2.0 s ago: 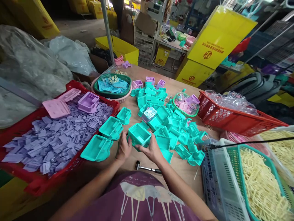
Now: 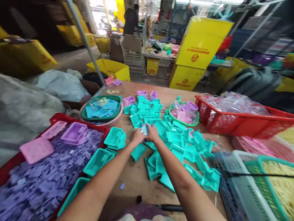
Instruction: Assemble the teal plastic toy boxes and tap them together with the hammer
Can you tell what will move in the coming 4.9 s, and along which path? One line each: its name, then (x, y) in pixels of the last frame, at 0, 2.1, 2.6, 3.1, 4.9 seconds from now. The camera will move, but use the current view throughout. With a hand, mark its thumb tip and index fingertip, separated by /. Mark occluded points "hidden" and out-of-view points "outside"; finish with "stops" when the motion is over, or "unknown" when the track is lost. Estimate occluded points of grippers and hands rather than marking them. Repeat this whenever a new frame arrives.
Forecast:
purple toy box with blue top and stickers: (144, 130) (89, 140) hidden hidden (89, 139)
teal toy box half: (138, 152) (138, 152) (134, 162) (131, 168) (169, 167)
left hand: (144, 131)/(143, 129) (83, 136)/(84, 138) unknown
right hand: (142, 136)/(147, 124) (133, 145)/(133, 137) (137, 173)/(133, 156) (135, 178)/(129, 161) (182, 164)/(170, 153)

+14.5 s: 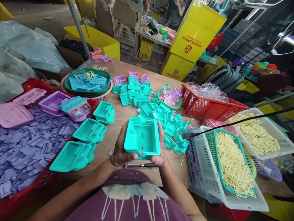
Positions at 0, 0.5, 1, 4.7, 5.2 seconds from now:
teal toy box half: (151, 138) (152, 138) (150, 137) hidden (137, 161)

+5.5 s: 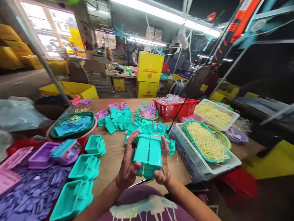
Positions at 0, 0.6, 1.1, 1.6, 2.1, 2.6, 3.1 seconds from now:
teal toy box half: (155, 155) (141, 151) (141, 149) (139, 152) (142, 153) (142, 165) (144, 154)
teal toy box half: (142, 153) (129, 150) (129, 148) (128, 151) (133, 153) (133, 157) (139, 146)
left hand: (136, 160)/(137, 135) (123, 151)/(130, 136) (122, 150)/(130, 137) (122, 150)/(127, 138) (130, 144)/(134, 138) (133, 143)/(141, 145) (144, 160)/(135, 145)
right hand: (155, 173)/(161, 136) (142, 160)/(145, 133) (141, 159)/(144, 132) (138, 160)/(143, 132) (145, 152)/(144, 134) (144, 161)/(137, 141) (150, 149)/(145, 136)

